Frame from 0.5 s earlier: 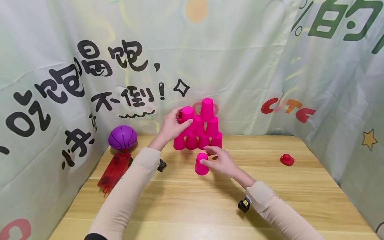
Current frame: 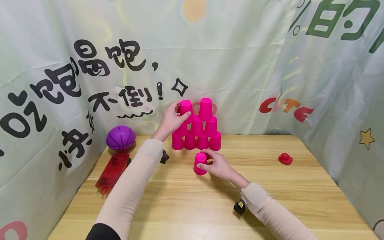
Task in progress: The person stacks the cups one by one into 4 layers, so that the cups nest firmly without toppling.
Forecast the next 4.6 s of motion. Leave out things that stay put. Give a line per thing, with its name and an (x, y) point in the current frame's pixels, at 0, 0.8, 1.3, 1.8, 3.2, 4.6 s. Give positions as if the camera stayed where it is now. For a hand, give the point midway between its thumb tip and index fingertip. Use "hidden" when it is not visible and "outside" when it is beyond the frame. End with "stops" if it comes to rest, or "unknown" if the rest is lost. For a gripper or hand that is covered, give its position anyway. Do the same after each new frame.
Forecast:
pink plastic cup: (200, 164) (200, 164) (200, 164) (202, 162) (206, 105) (197, 90)
left hand: (190, 107) (192, 105) (192, 105) (184, 111) (178, 134) (179, 134)
right hand: (201, 160) (201, 162) (202, 163) (203, 159) (207, 102) (198, 87)

